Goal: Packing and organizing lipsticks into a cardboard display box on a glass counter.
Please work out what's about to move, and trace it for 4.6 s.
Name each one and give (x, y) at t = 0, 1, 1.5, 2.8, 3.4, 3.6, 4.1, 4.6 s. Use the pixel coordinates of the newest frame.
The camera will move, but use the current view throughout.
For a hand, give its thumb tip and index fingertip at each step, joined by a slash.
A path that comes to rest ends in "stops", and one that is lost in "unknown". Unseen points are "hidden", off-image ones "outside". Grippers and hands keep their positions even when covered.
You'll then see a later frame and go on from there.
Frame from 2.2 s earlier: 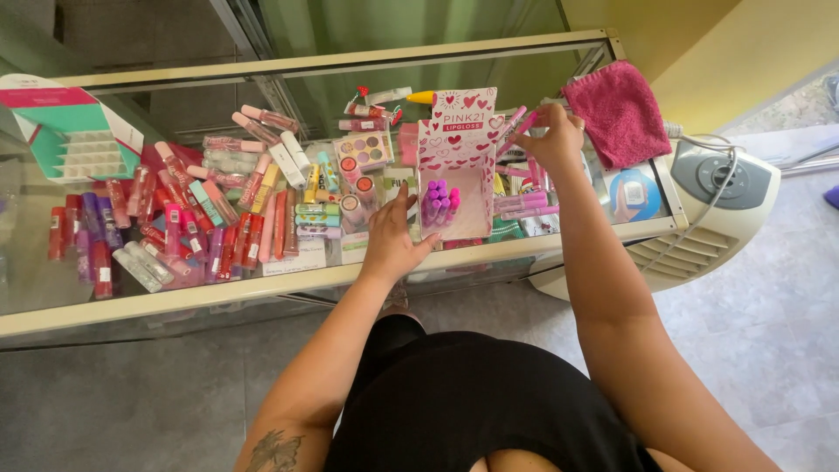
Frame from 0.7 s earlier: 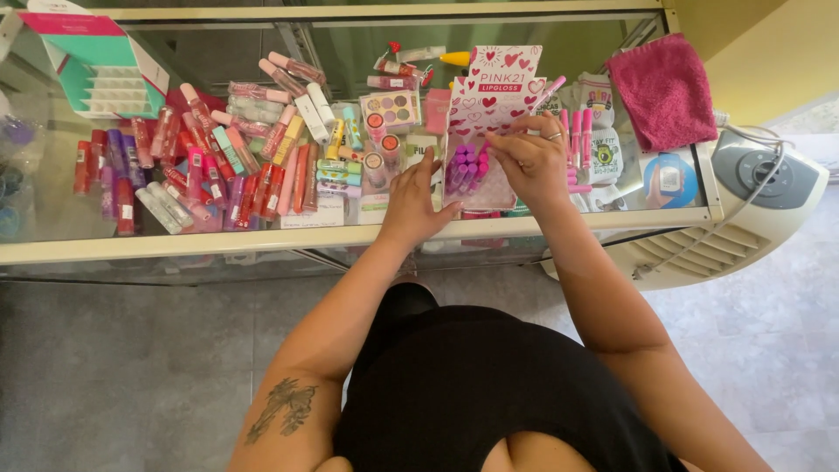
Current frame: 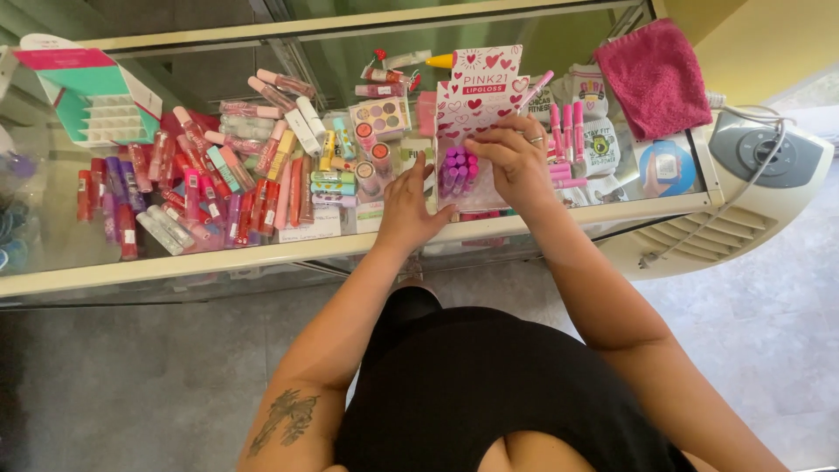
hot pink lip gloss tube: (578, 130) (578, 130) (578, 130) (590, 153) (483, 182) stops
right hand: (487, 151)/(468, 145) (634, 162)/(640, 153) (594, 148)/(604, 138) (584, 162)/(622, 113) (492, 179)/(495, 161) (486, 181)/(488, 162) stops

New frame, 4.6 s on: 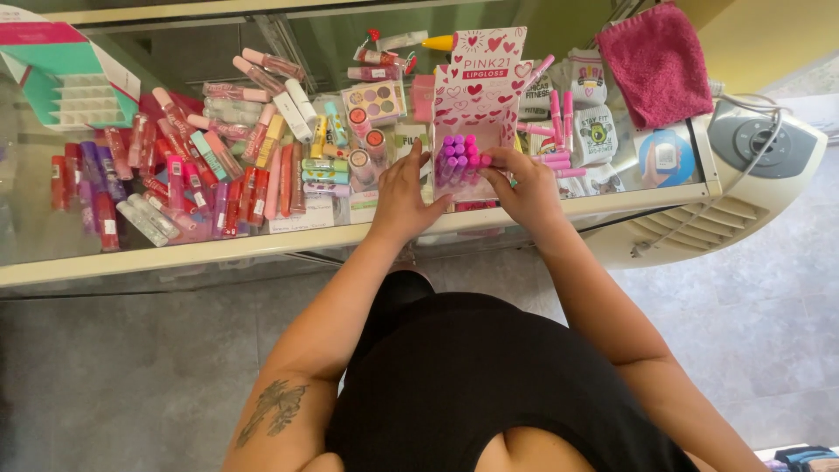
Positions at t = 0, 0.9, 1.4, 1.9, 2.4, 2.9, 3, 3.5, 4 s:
hot pink lip gloss tube: (568, 119) (574, 118) (597, 102) (529, 132) (489, 149) (479, 151) stops
right hand: (484, 171)/(487, 154) (575, 113)/(590, 92) (602, 98)/(613, 66) (542, 130)/(554, 101) (492, 148)/(495, 122) (499, 151)/(481, 133) (507, 151)/(480, 135) (505, 147)/(480, 139) (596, 115)/(606, 88)

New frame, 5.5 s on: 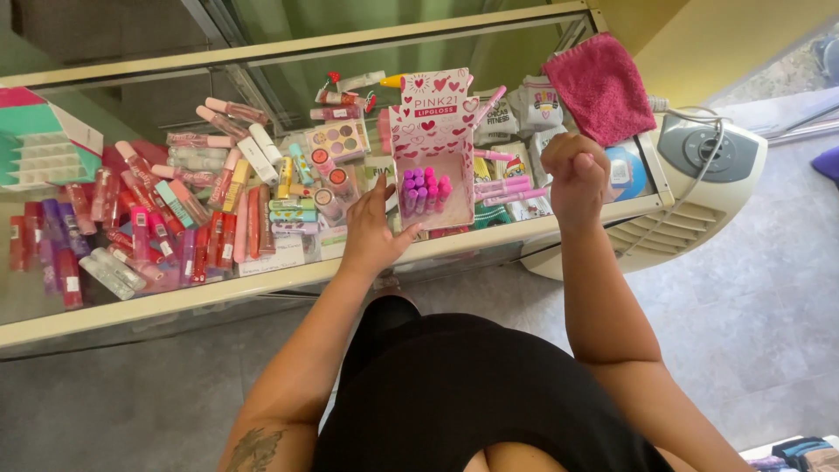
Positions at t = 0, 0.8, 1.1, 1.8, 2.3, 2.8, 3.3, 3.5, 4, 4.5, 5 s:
hot pink lip gloss tube: (574, 160) (511, 166) (455, 165) (442, 175) stops
right hand: (586, 155)/(564, 172) (521, 142)/(500, 152) (459, 155)/(458, 136) (447, 176)/(431, 155) (453, 178)/(431, 160) (455, 178)/(430, 158) (464, 172)/(442, 164) (463, 171)/(442, 167) (531, 139)/(528, 121) (552, 189)/(554, 173) (543, 202)/(547, 188)

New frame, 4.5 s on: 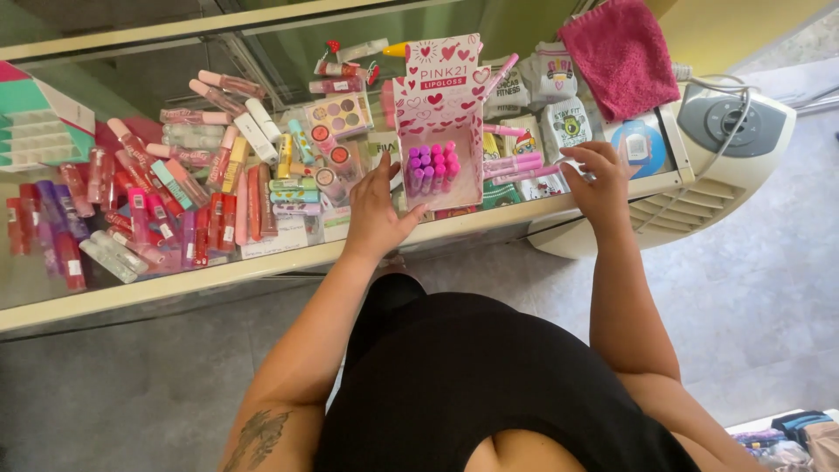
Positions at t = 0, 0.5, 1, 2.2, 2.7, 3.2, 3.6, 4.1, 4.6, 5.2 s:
light pink lip gloss tube: (527, 174) (527, 176) (536, 177) (457, 168) stops
light pink lip gloss tube: (514, 168) (514, 168) (514, 168) (514, 168) (514, 168) (514, 168) (519, 172) (524, 159) (467, 150) (463, 157)
right hand: (564, 165)/(567, 148) (554, 179)/(559, 164) (542, 179)/(570, 138) (462, 174)/(461, 157) (554, 139)/(566, 111) (537, 180)/(543, 162) (544, 178)/(548, 163) (534, 165)/(582, 130) (472, 145)/(476, 131) (486, 154)/(463, 146)

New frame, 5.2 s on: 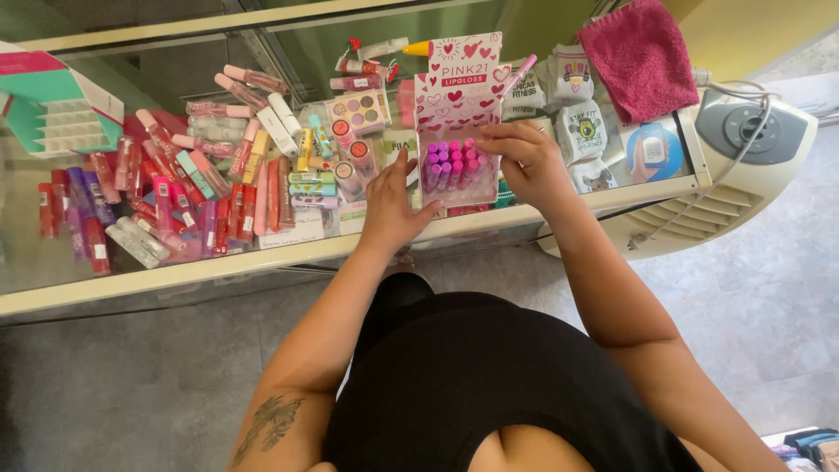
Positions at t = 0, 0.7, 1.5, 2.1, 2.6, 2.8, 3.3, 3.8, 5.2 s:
light pink lip gloss tube: (531, 159) (531, 159) (537, 153) (566, 172) (545, 220) (554, 220) (560, 169) (484, 143) (482, 142)
left hand: (439, 206)/(401, 147) (438, 206)/(401, 148) (440, 206)/(402, 148) (463, 217)/(421, 157) (495, 224)/(484, 223) (479, 211)/(498, 224) (497, 228)/(464, 149) (464, 219)/(434, 160) (460, 206)/(433, 156)
right hand: (504, 154)/(482, 145) (568, 142)/(563, 119) (568, 154)/(567, 143) (608, 166)/(626, 158) (580, 217)/(595, 212) (600, 215)/(614, 205) (602, 172)/(617, 164) (493, 137)/(486, 124) (537, 143)/(544, 114)

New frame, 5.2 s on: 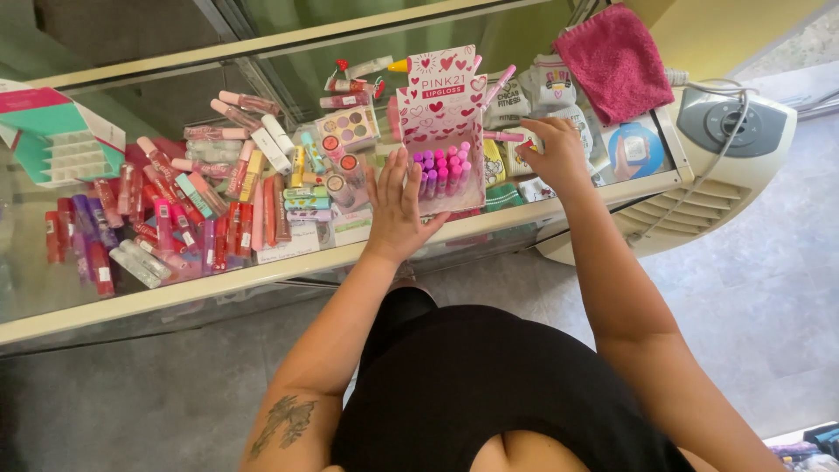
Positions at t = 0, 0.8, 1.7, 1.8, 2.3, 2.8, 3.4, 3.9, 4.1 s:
light pink lip gloss tube: (503, 136) (538, 142) (499, 157) (504, 156) (504, 157) (480, 168) (477, 176) stops
right hand: (520, 149)/(525, 121) (537, 144)/(547, 118) (526, 134)/(518, 128) (529, 135)/(519, 124) (524, 140)/(518, 129) (485, 162)/(485, 151) (480, 178)/(482, 163) (508, 99)/(511, 78) (481, 110)/(494, 87)

